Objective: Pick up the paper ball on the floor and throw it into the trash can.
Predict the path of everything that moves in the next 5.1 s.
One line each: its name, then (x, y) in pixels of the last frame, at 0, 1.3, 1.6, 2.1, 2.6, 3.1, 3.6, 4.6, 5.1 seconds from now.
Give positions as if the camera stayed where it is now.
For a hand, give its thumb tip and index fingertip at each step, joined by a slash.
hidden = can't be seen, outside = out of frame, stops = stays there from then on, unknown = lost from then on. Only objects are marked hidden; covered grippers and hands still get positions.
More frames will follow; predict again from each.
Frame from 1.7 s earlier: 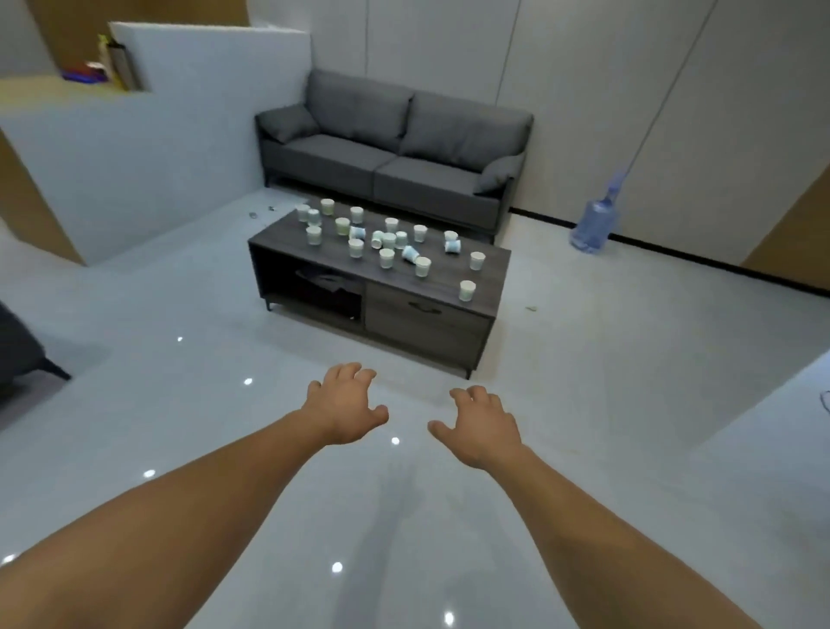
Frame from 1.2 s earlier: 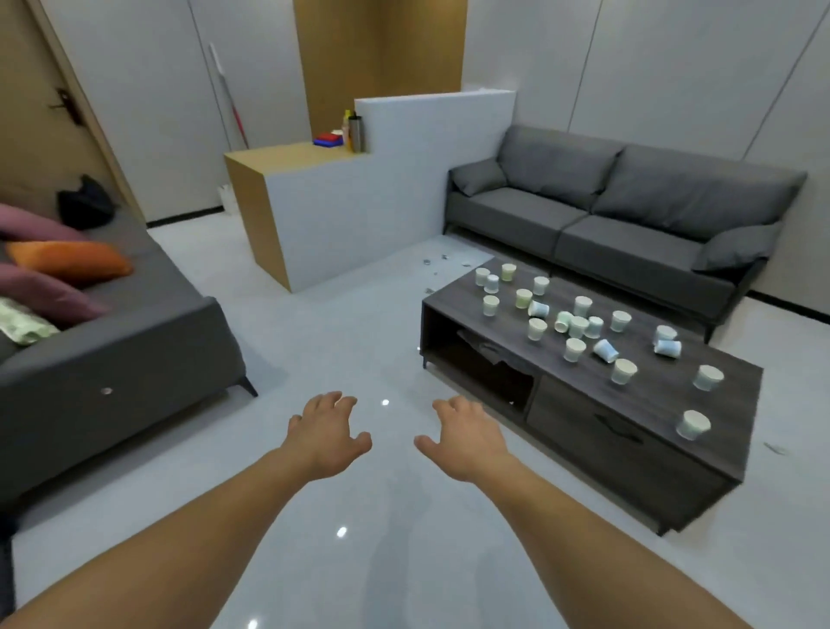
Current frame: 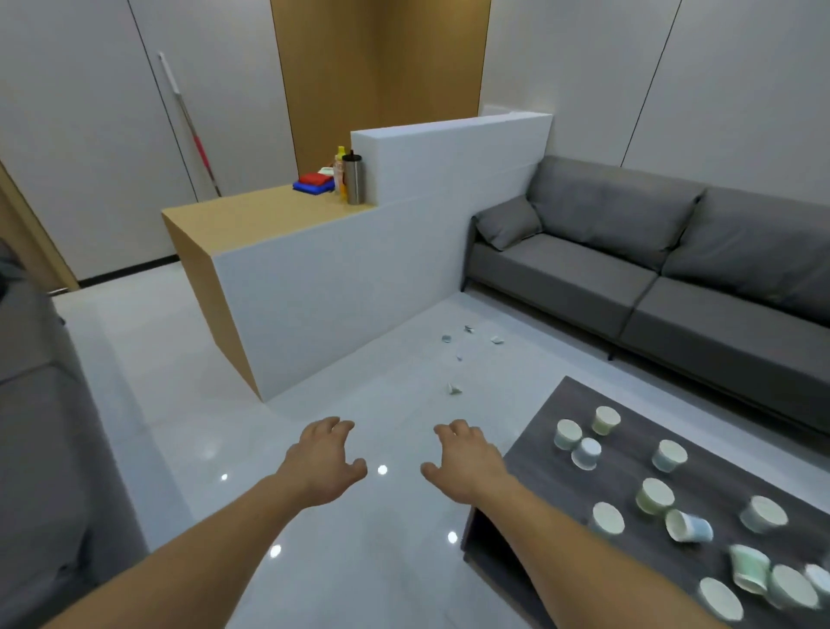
green and white paper ball: (454, 390) (454, 390) (454, 390) (454, 390) (449, 370) (445, 351) (427, 352) (454, 295) (518, 232)
blue and cream paper ball: (446, 338) (446, 338) (446, 338) (446, 338) (446, 338) (446, 338) (446, 338) (469, 292) (526, 237)
left hand: (365, 458)/(349, 417) (448, 247)/(446, 241) (455, 257)/(455, 254) (455, 329)/(456, 329) (454, 372)/(453, 373) (446, 343)/(446, 344) (428, 343)/(427, 344) (455, 288)/(455, 289) (515, 229)/(519, 229)
right hand: (423, 461)/(438, 426) (467, 262)/(478, 255) (467, 267)/(479, 264) (459, 344)/(469, 343) (450, 389)/(457, 387) (453, 352)/(460, 343) (452, 343)/(451, 341) (470, 292)/(471, 294) (527, 236)/(532, 238)

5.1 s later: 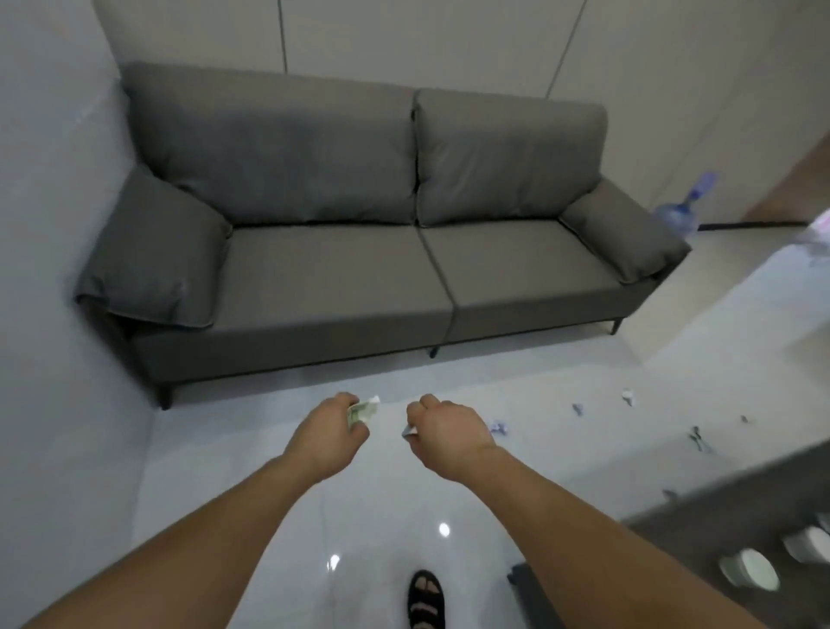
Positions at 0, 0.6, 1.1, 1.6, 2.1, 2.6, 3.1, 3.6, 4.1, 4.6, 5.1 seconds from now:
green and white paper ball: (362, 411) outside hidden hidden hidden hidden hidden hidden hidden hidden outside
blue and cream paper ball: (410, 431) outside hidden hidden hidden hidden hidden hidden hidden hidden outside
left hand: (360, 421)/(355, 401) outside unknown
right hand: (411, 426)/(415, 414) outside unknown

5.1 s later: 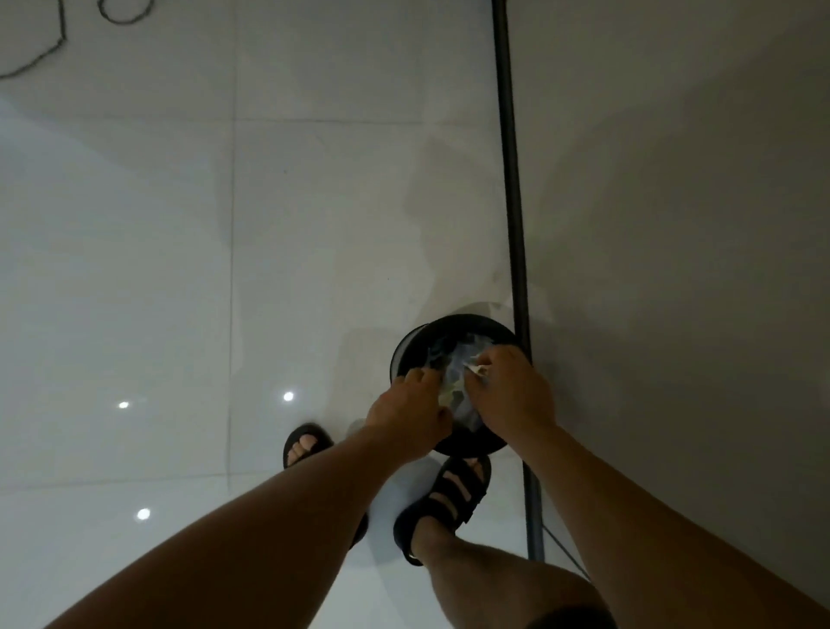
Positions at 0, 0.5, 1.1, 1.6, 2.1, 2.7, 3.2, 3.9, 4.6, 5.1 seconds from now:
green and white paper ball: (446, 399) (433, 367) (433, 367) hidden hidden hidden hidden hidden hidden hidden
left hand: (451, 408)/(438, 372) (404, 403)/(377, 341) unknown
right hand: (465, 368)/(480, 360) (453, 400)/(472, 355) unknown

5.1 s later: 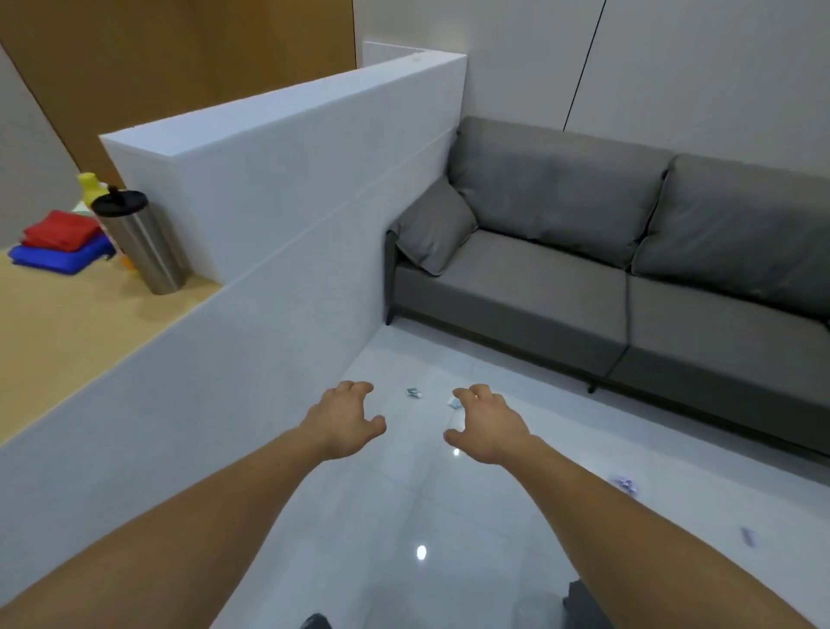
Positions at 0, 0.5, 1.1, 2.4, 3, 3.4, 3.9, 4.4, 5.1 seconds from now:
crumpled blue and white paper ball: (414, 393) (414, 393) (414, 393) (414, 393) (431, 363) (482, 303) (525, 268) (602, 459) hidden
white paper ball with blue stripe: (455, 403) (455, 403) (455, 403) (389, 391) (406, 367) (453, 310) (513, 276) (637, 445) outside
left hand: (381, 417)/(366, 383) (421, 306)/(416, 294) (444, 330)/(440, 326) (389, 377)/(390, 377) (405, 354)/(409, 354) (453, 293)/(457, 295) (508, 247)/(518, 250) (627, 388)/(644, 401) unknown
right hand: (446, 432)/(456, 391) (457, 336)/(470, 319) (466, 350)/(474, 344) (413, 391)/(417, 379) (431, 366)/(431, 361) (485, 305)/(483, 300) (524, 270)/(532, 266) (595, 457)/(614, 472) unknown

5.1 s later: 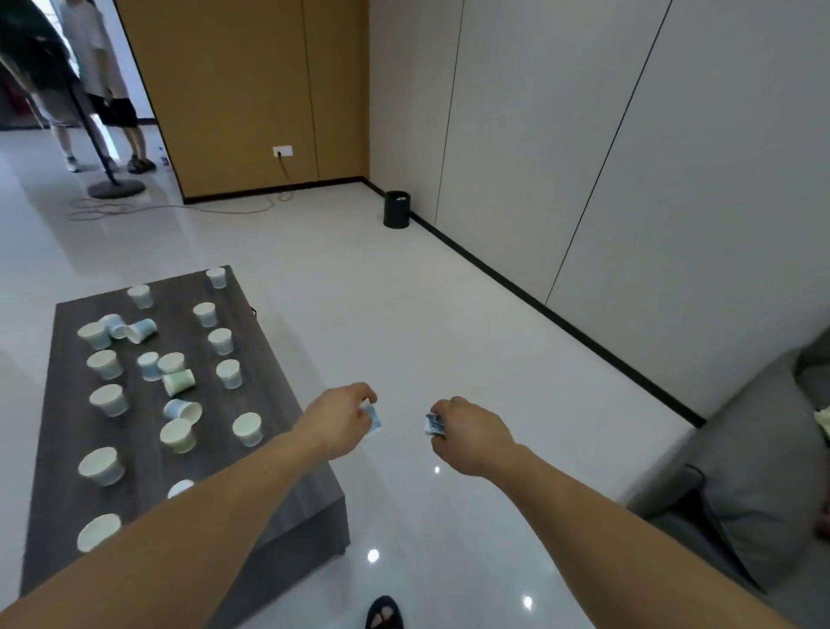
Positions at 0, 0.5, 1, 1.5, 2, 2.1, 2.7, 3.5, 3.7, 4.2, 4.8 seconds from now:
crumpled blue and white paper ball: (434, 424) (485, 310) (466, 233) (445, 193) (437, 166) (436, 160) (424, 140) (409, 135) (406, 142) (400, 185) hidden
white paper ball with blue stripe: (371, 416) (441, 305) (429, 233) (416, 196) (418, 172) (416, 166) (405, 145) (400, 140) (397, 148) (396, 186) hidden
left hand: (360, 405)/(373, 394) (439, 283)/(446, 282) (430, 210)/(434, 210) (414, 176)/(417, 177) (417, 153)/(420, 155) (416, 149)/(418, 150) (404, 130)/(406, 131) (398, 128)/(399, 130) (396, 136)/(396, 138) (395, 180)/(395, 182) (389, 161)/(384, 162)
right hand: (436, 430)/(433, 413) (487, 305)/(486, 300) (470, 224)/(467, 224) (446, 185)/(446, 186) (440, 158)/(439, 158) (439, 152)/(437, 152) (423, 133)/(424, 134) (410, 128)/(409, 130) (406, 136)/(406, 137) (398, 179)/(398, 180) (395, 163)/(396, 163)

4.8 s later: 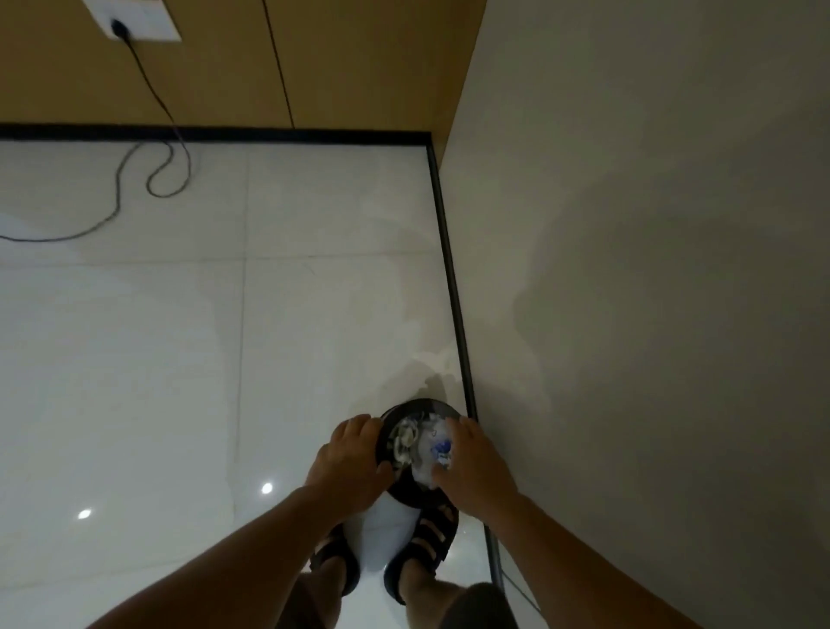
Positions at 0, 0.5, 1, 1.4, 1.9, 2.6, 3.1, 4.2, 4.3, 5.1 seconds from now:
left hand: (392, 459)/(380, 414) (204, 578)/(163, 466) unknown
right hand: (429, 460)/(447, 412) (319, 536)/(338, 396) unknown

